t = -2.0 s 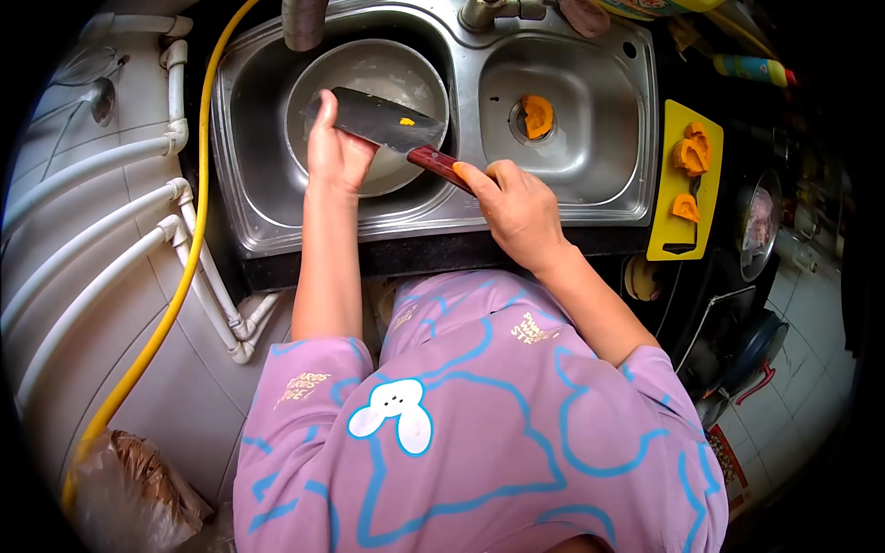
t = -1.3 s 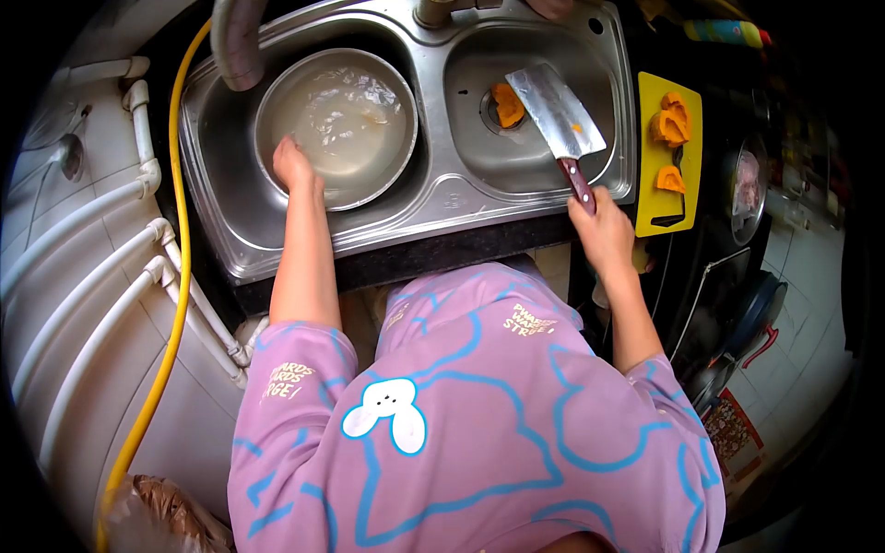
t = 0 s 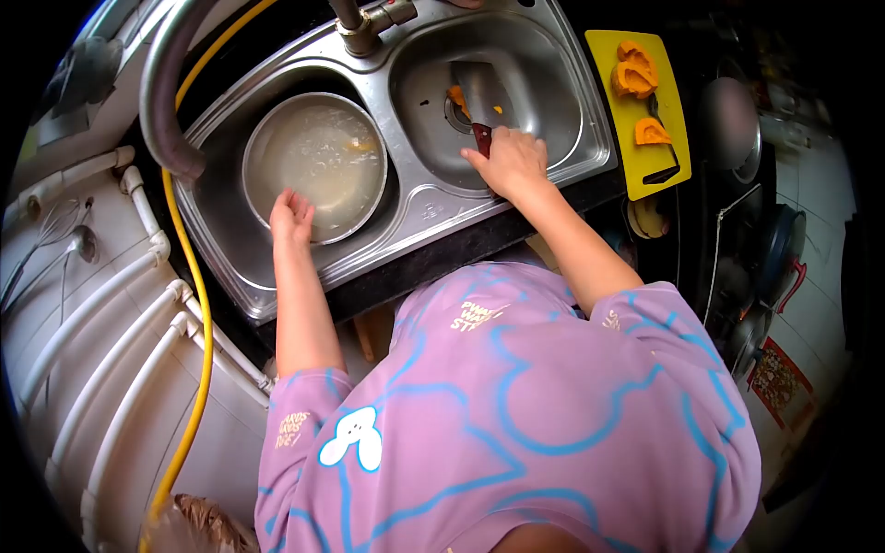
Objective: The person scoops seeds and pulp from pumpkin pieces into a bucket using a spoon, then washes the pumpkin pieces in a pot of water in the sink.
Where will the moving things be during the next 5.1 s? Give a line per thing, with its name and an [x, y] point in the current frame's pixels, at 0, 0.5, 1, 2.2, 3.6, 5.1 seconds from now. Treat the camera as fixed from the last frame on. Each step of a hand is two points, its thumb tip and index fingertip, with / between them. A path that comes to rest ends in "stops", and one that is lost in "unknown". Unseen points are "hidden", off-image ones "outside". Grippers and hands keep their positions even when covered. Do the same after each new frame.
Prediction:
cleaver with dark red handle: [477, 97] [436, 126] [314, 197] [673, 56] hidden hidden
large hollowed pumpkin piece: [632, 80] [632, 80] [632, 80] [632, 80] [311, 181] [306, 166]
left hand: [286, 189]/[289, 188] [275, 175]/[291, 167] [377, 192]/[374, 150] [313, 210]/[277, 199] [305, 190]/[317, 174] [292, 160]/[302, 148]
right hand: [470, 153]/[494, 147] [513, 215]/[503, 174] [415, 232]/[401, 216] [686, 94]/[684, 89] [323, 174]/[322, 163] [306, 161]/[302, 177]

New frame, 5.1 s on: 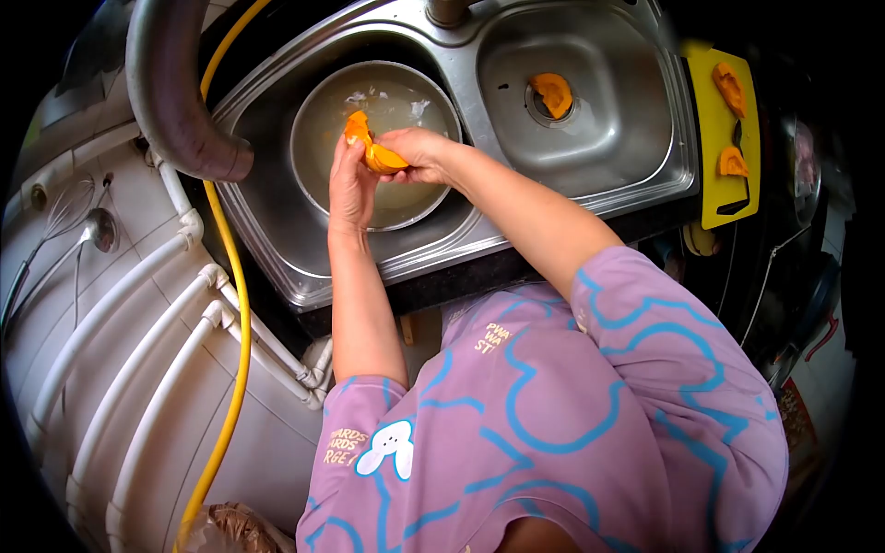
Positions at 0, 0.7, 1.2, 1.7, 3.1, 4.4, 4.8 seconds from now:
large hollowed pumpkin piece: [372, 147] [381, 127] [325, 164] [669, 60] [360, 169] [394, 179] [387, 151]
left hand: [355, 138]/[366, 123] [368, 157]/[369, 154] [277, 199]/[298, 177] [462, 108]/[456, 93] [373, 170]/[366, 163] [378, 158]/[399, 175] [372, 145]/[392, 152]
right hand: [370, 139]/[363, 156] [395, 143]/[405, 119] [344, 164]/[318, 138] [711, 79]/[715, 60] [516, 197]/[505, 184] [390, 165]/[415, 175] [383, 140]/[398, 131]

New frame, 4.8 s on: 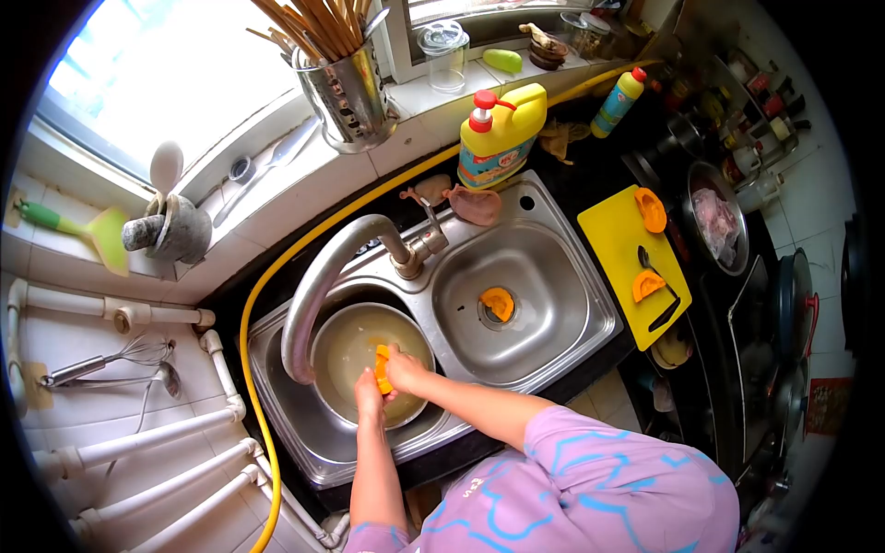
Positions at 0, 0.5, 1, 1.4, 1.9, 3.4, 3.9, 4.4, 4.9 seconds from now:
metal spoon: [651, 268] [651, 268] [651, 268] [651, 268] [645, 268] [358, 381] [481, 302] [613, 206] [628, 218]
large hollowed pumpkin piece: [383, 369] [381, 380] [411, 353] [600, 223] stops
left hand: [372, 365]/[386, 369] [394, 381]/[392, 379] [348, 391]/[337, 383] [389, 374]/[383, 365] [391, 371]/[385, 363] [354, 369]/[348, 359] [356, 373]/[346, 360] [361, 389]/[353, 379] [374, 386]/[367, 381]
right hand: [379, 361]/[389, 353] [380, 375]/[380, 363] [425, 351]/[419, 334] [610, 223]/[614, 218] [667, 284]/[670, 281] [379, 387]/[377, 395] [409, 390]/[409, 383] [631, 232]/[630, 224] [658, 249]/[660, 244]

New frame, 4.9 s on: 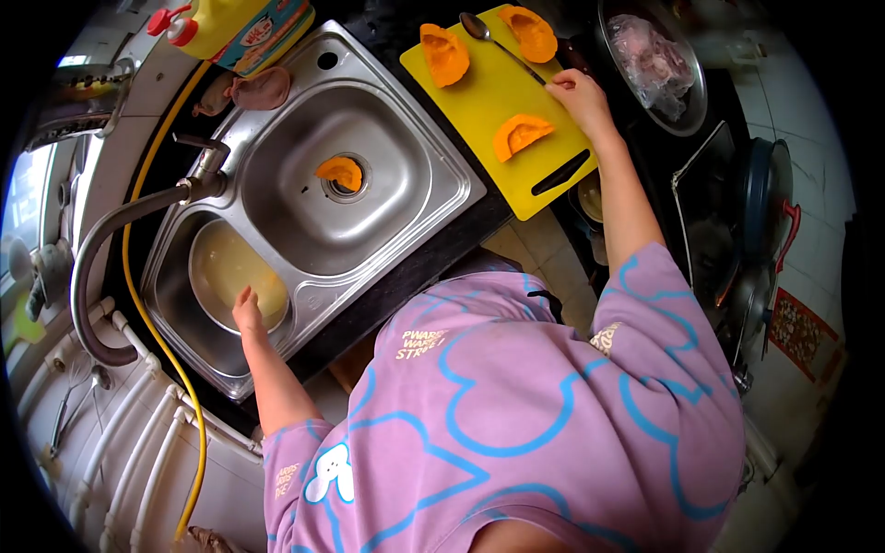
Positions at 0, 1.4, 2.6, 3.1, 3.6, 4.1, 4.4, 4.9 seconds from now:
small pumpkin wedge: [521, 135] [521, 135] [497, 141] [236, 298] [242, 289] [245, 283] [235, 284] [243, 287]
left hand: [253, 292]/[250, 286] [257, 295]/[254, 291] [250, 291]/[248, 284] [220, 297]/[233, 278] [231, 297]/[241, 277] [226, 293]/[239, 275] [220, 292]/[229, 277] [241, 278]/[247, 274]
right hand: [549, 85]/[556, 79] [535, 82]/[535, 78] [512, 137]/[513, 131] [224, 282]/[227, 276] [244, 297]/[241, 277] [238, 284]/[239, 270] [224, 272]/[228, 277] [233, 282]/[230, 274]

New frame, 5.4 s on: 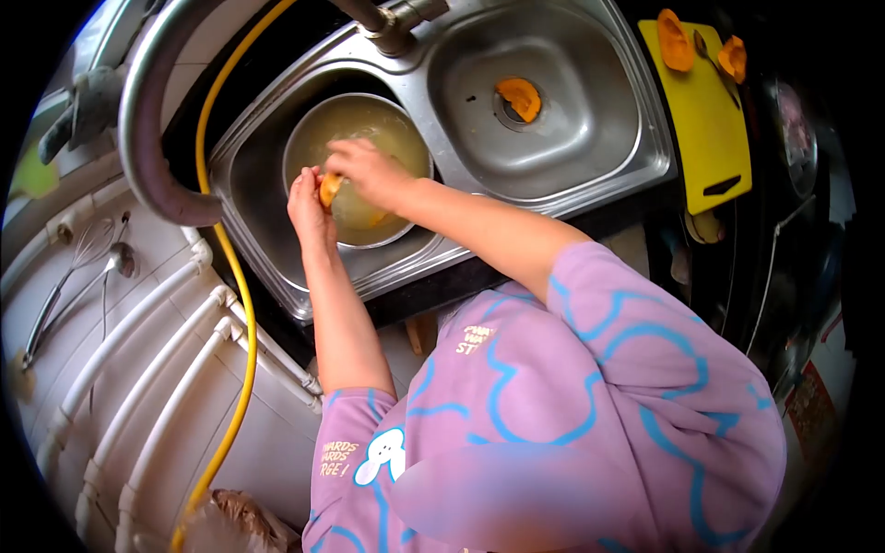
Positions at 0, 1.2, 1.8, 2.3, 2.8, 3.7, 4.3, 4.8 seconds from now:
small pumpkin wedge: [329, 188] [462, 134] [719, 119] stops
curved ragged pumpkin piece: [520, 97] [520, 97] [521, 98] [433, 143] [357, 218] [379, 219] [386, 221] [367, 223]
left hand: [304, 171]/[314, 168] [450, 135]/[451, 127] [510, 90]/[503, 77] [425, 163]/[415, 134] [346, 223]/[352, 212] [374, 218]/[374, 213] [374, 218]/[371, 209] [353, 228]/[344, 198]
right hand: [343, 174]/[325, 173] [483, 133]/[470, 98] [735, 131]/[745, 120] [463, 136]/[444, 98] [369, 214]/[351, 195] [391, 207]/[376, 186] [385, 209]/[370, 174] [384, 240]/[374, 216]

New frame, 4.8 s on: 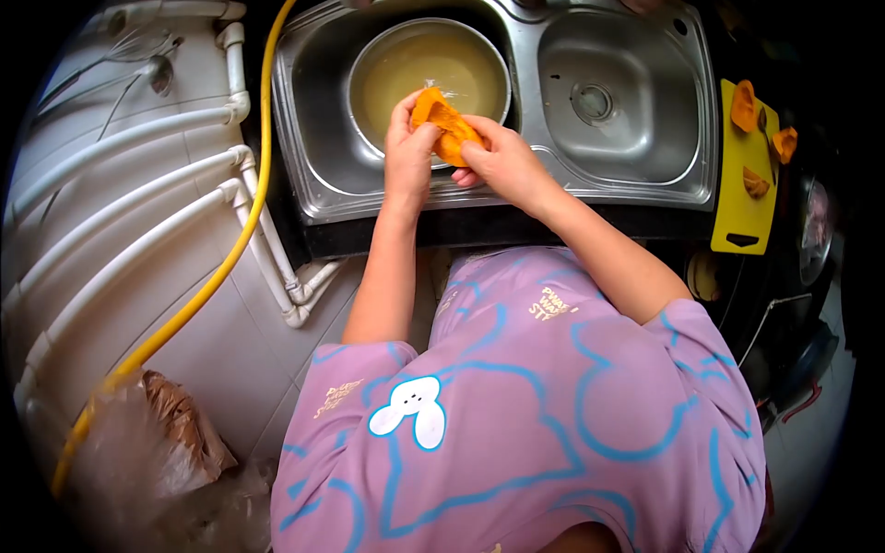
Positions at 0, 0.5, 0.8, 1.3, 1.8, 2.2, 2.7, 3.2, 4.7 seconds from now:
curved ragged pumpkin piece: [445, 126] [442, 133] [442, 125] [451, 125] [463, 129] [472, 125] [475, 132] [470, 130] [494, 128]
left hand: [432, 124]/[431, 95] [430, 126]/[429, 102] [427, 122]/[414, 100] [433, 121]/[429, 108] [449, 124]/[446, 114] [461, 122]/[462, 103] [464, 118]/[460, 111] [456, 109]/[458, 106] [474, 125]/[469, 117]
right hand: [461, 146]/[451, 125] [464, 146]/[448, 128] [462, 129]/[463, 110] [471, 124]/[471, 104] [469, 124]/[465, 127] [480, 119]/[474, 120] [485, 126]/[478, 127] [488, 125]/[483, 117] [500, 130]/[502, 108]

